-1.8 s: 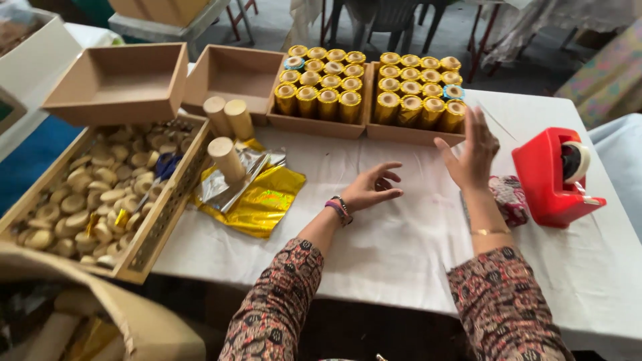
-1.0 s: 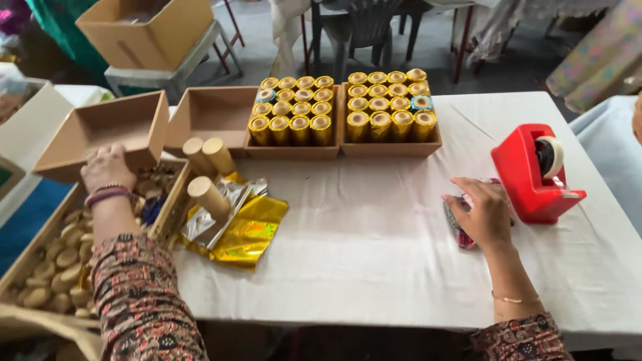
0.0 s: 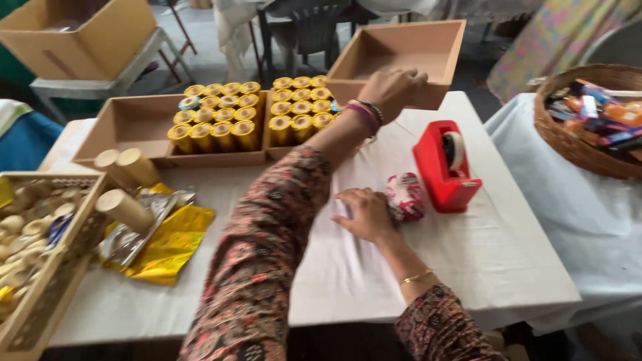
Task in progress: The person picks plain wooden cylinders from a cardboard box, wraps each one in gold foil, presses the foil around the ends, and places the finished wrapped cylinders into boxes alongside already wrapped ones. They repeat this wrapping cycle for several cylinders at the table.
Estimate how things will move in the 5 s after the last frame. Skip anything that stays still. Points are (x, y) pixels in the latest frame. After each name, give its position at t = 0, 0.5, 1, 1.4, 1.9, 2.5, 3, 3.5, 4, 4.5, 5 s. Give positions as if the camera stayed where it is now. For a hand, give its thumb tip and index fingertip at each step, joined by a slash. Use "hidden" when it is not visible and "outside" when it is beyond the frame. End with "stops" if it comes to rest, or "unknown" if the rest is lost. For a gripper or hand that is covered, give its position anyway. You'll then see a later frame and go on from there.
empty brown cardboard tray: (398, 60) (396, 92) (393, 98) (391, 102) (403, 105) stops
red tape dispenser: (445, 166) (445, 166) (440, 156) (458, 160) (467, 165) stops
wooden cylinder: (125, 211) (125, 211) (125, 211) (125, 211) (125, 211) (127, 207) (119, 201) (217, 196) (277, 202) stops
gold foil sheet: (171, 244) (171, 244) (171, 244) (171, 244) (171, 244) (171, 244) (171, 244) (171, 244) (193, 226) (191, 230) (189, 245)
stack of gold foil sheets: (150, 236) (150, 236) (150, 236) (150, 236) (150, 236) (150, 236) (150, 236) (150, 236) (175, 222) (179, 221) (173, 235)
left hand: (404, 91)/(414, 80) (397, 112)/(396, 108) (379, 129)/(379, 133) (374, 133)/(378, 132) (315, 233)/(301, 187) (159, 214)/(141, 213) (172, 207)/(149, 202) (226, 191)/(218, 181) (169, 216)/(127, 211) (167, 211)/(152, 202) (170, 217)/(166, 206)
right hand: (334, 217)/(340, 199) (336, 200)/(339, 190) (431, 184)/(498, 156) (450, 187)/(509, 160) (411, 169)/(428, 153) (312, 213)/(312, 193) (271, 232)/(266, 217) (263, 223)/(263, 189) (276, 211)/(277, 179) (277, 215)/(275, 184) (283, 207)/(287, 174)

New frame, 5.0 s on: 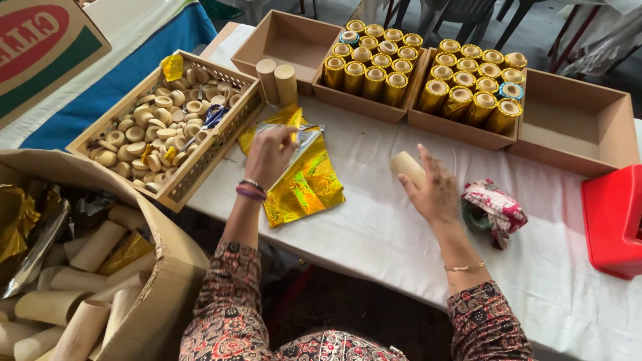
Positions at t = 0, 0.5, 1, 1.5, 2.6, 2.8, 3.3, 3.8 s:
gold foil sheet: (304, 175) (298, 166) (305, 154) (360, 134) (361, 144) (357, 151) stops
stack of gold foil sheets: (293, 160) (277, 139) (277, 139) (293, 160) (274, 146) (284, 138) stops
left hand: (295, 142)/(295, 131) (337, 207)/(339, 202) (289, 177)/(279, 161) (282, 163)/(275, 144) (318, 108)/(308, 93) (335, 91)/(334, 72) unknown
right hand: (399, 176)/(419, 145) (345, 178)/(357, 149) (336, 168)/(343, 145) (382, 133)/(389, 120) (397, 138)/(406, 137) (393, 143)/(402, 141) (389, 147)/(398, 146) (381, 145)/(389, 149)

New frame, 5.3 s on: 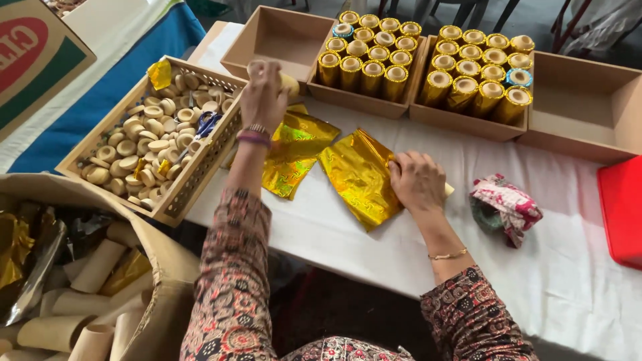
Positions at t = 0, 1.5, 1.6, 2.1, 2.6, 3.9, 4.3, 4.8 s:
wooden cylinder: (447, 189) (469, 176) (482, 165) (502, 161) (474, 167) (421, 189) (420, 182) (426, 174)
wooden cylinder: (283, 83) (269, 138) stops
gold foil sheet: (361, 178) (393, 135) (417, 106) (372, 152) (402, 171) (425, 171) (423, 174) (432, 169)
left hand: (286, 89)/(275, 70) (393, 102)/(387, 96) (408, 103)/(400, 97) (404, 173)/(405, 164) (432, 207)/(433, 170) (404, 196)/(417, 174) (403, 186)/(413, 181) (399, 200)/(415, 174)
right hand: (391, 163)/(397, 161) (455, 194)/(471, 170) (462, 186)/(478, 164) (491, 164)/(492, 144) (460, 185)/(464, 157) (419, 208)/(422, 173) (447, 213)/(445, 168) (466, 192)/(466, 184)

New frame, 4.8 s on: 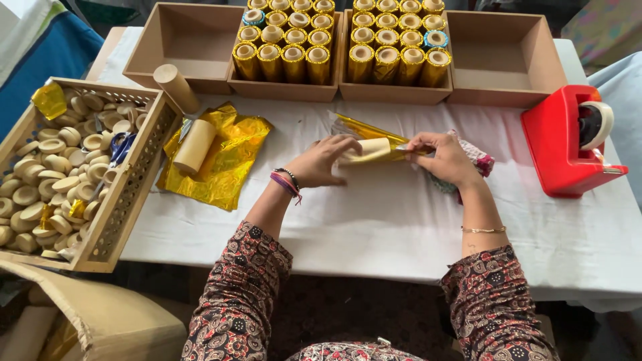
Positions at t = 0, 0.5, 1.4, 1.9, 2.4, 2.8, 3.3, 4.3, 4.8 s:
wooden cylinder: (365, 150) (363, 152) (361, 153) (354, 155) (352, 153) (353, 139) (344, 135) (354, 133) (372, 112)
gold foil sheet: (371, 143) (371, 149) (371, 145) (355, 148) (357, 144) (354, 137) (344, 135) (354, 133) (372, 112)
left hand: (346, 182)/(356, 152) (344, 168)/(353, 145) (340, 163)/(344, 146) (340, 156)/(342, 148) (338, 138)/(337, 140) (345, 152)/(341, 127) (341, 144)/(331, 137) (336, 151)/(336, 126) (353, 138)/(345, 112)
right hand: (408, 160)/(407, 151) (392, 169)/(390, 149) (402, 137)/(418, 103) (364, 164)/(361, 152) (359, 159)/(349, 145) (360, 135)/(352, 127) (353, 140)/(350, 126) (358, 109)/(354, 90) (377, 143)/(372, 121)

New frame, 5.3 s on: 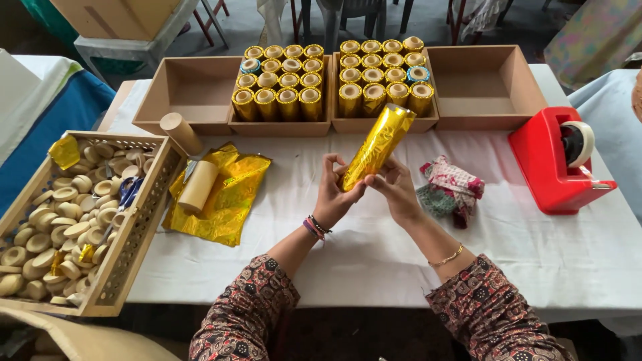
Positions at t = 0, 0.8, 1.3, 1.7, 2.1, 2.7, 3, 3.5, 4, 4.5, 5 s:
wooden cylinder: (376, 148) (365, 175) (362, 175) (356, 175) stops
gold foil sheet: (376, 148) (359, 168) (359, 174) (354, 174) stops
round wooden cap: hidden hidden hidden hidden hidden hidden hidden hidden (287, 139) (351, 166) (354, 167)
left hand: (366, 181)/(345, 165) (351, 168)/(346, 149) (348, 170)/(347, 161) (341, 163)/(344, 146) (356, 168)/(356, 159) (365, 162)/(366, 153) (292, 119)/(286, 113) (75, 162)/(74, 165) (280, 138)/(279, 126) (351, 174)/(353, 164) (352, 191)/(358, 167)
right hand: (368, 178)/(364, 155) (354, 191)/(359, 157) (353, 192)/(355, 168) (352, 193)/(352, 166) (347, 191)/(355, 170) (352, 188)/(363, 166) (354, 189)/(365, 167) (349, 190)/(361, 167) (347, 191)/(357, 166) (348, 191)/(365, 155) (348, 190)/(361, 146)

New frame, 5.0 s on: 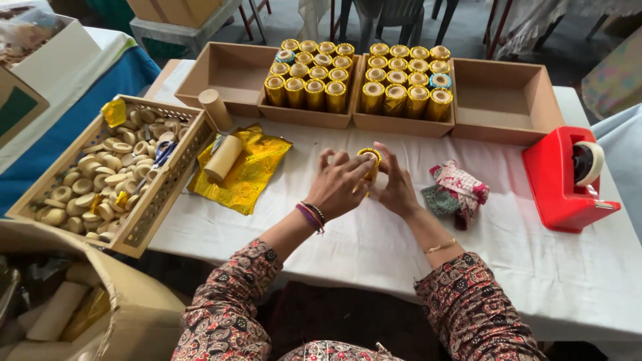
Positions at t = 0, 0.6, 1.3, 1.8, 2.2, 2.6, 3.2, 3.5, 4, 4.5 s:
wooden cylinder: (366, 169) (424, 121) (482, 64) (473, 68) (476, 57) stops
wooden cylinder: (224, 157) (224, 157) (224, 157) (224, 157) (224, 157) (224, 157) (224, 157) (224, 157) (232, 144) (340, 173)
gold foil sheet: (366, 169) (424, 121) (482, 64) (473, 68) (476, 57) stops
round wooden cap: (368, 157) (432, 108) (488, 54) (479, 56) (484, 41) stops
left hand: (364, 182)/(373, 161) (360, 164)/(363, 139) (370, 182)/(373, 150) (367, 181)/(371, 150) (368, 182)/(375, 154) (367, 183)/(377, 163) (364, 177)/(374, 160) (282, 148)/(277, 132) (239, 163)/(220, 147) (336, 185)/(332, 160)
right hand: (361, 183)/(379, 142) (408, 130)/(428, 113) (465, 76)/(501, 65) (463, 86)/(490, 71) (501, 42)/(511, 39) (556, 229)/(511, 138) outside/(573, 286) (413, 164)/(417, 135) (390, 160)/(382, 138) (359, 206)/(366, 160)

